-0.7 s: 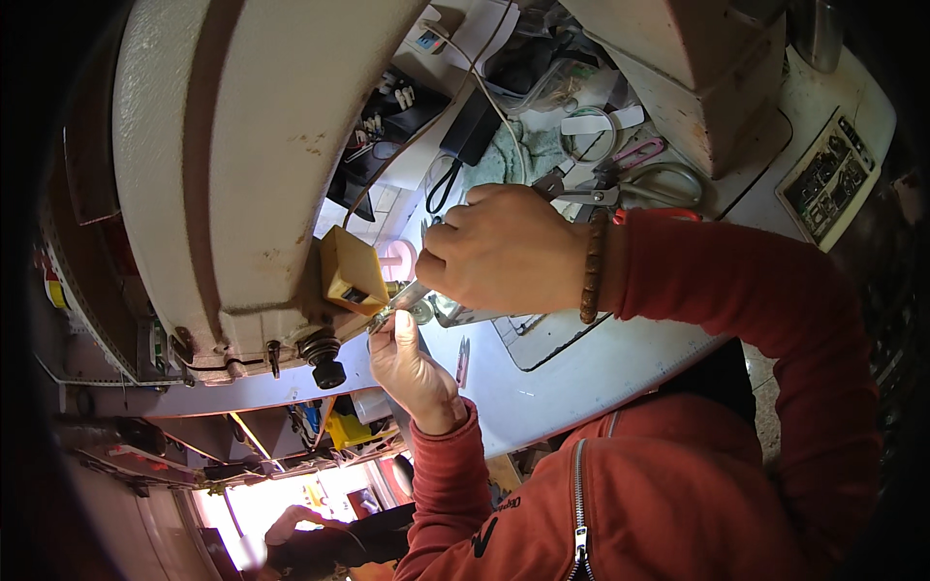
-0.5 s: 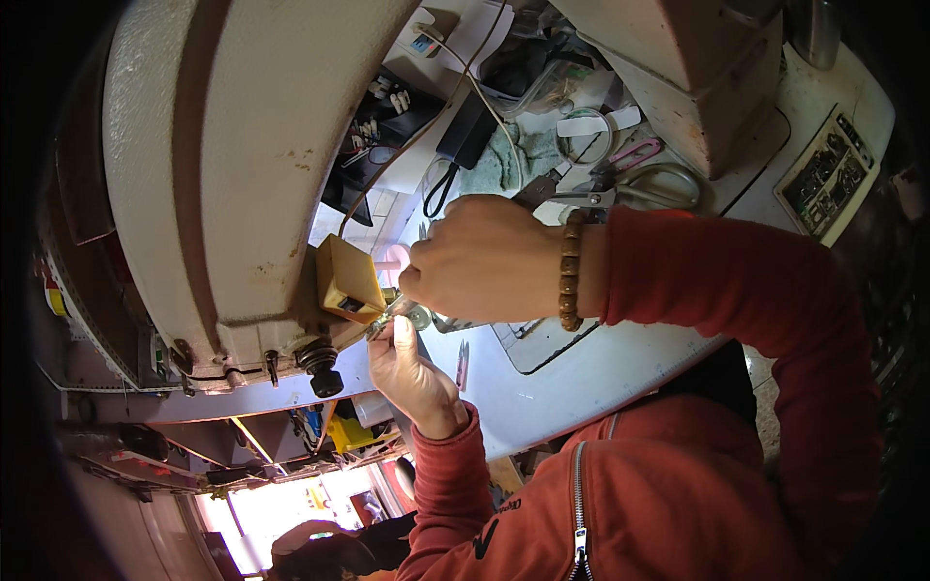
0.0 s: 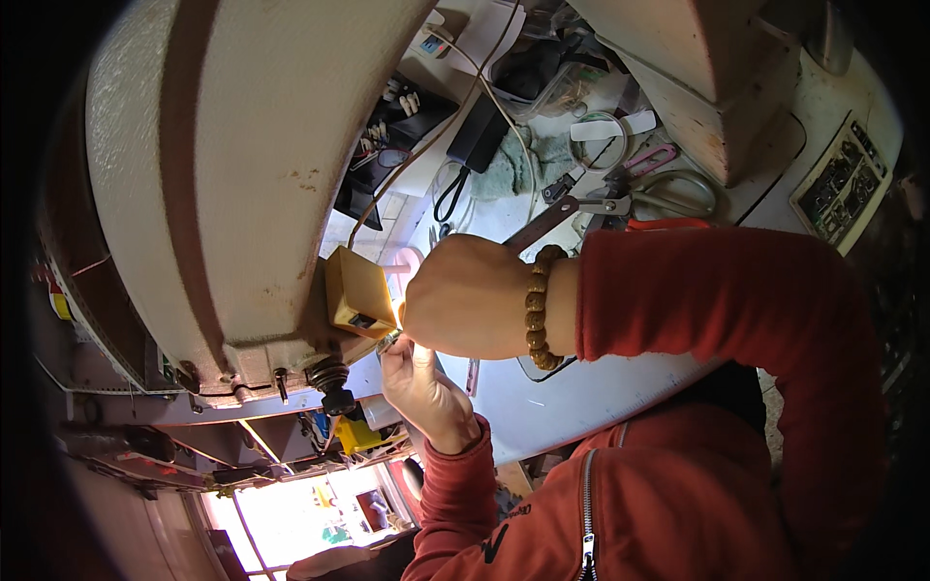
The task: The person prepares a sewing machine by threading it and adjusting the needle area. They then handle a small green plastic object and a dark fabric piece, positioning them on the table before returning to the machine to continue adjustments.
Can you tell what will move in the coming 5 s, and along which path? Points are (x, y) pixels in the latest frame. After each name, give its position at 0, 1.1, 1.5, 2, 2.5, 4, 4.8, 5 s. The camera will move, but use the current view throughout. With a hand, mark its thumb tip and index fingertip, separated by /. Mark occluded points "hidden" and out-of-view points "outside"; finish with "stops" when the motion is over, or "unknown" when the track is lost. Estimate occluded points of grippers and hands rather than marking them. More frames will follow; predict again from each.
flat steel ruler: (532, 232) (653, 336) (649, 328) (649, 328) hidden (550, 325) (421, 317) (416, 319)
left hand: (420, 335)/(414, 334) (429, 341)/(421, 317) (429, 335)/(421, 315) (432, 335)/(425, 317) (420, 339)/(407, 321) (418, 339)/(414, 324) (417, 342)/(404, 331) (415, 336)/(404, 330)
right hand: (445, 325)/(452, 317) (586, 384)/(589, 378) (550, 361)/(542, 358) (424, 321)/(424, 308) (418, 318)/(419, 311) (582, 331)/(569, 318) (465, 308)/(454, 297) (457, 314)/(463, 305)

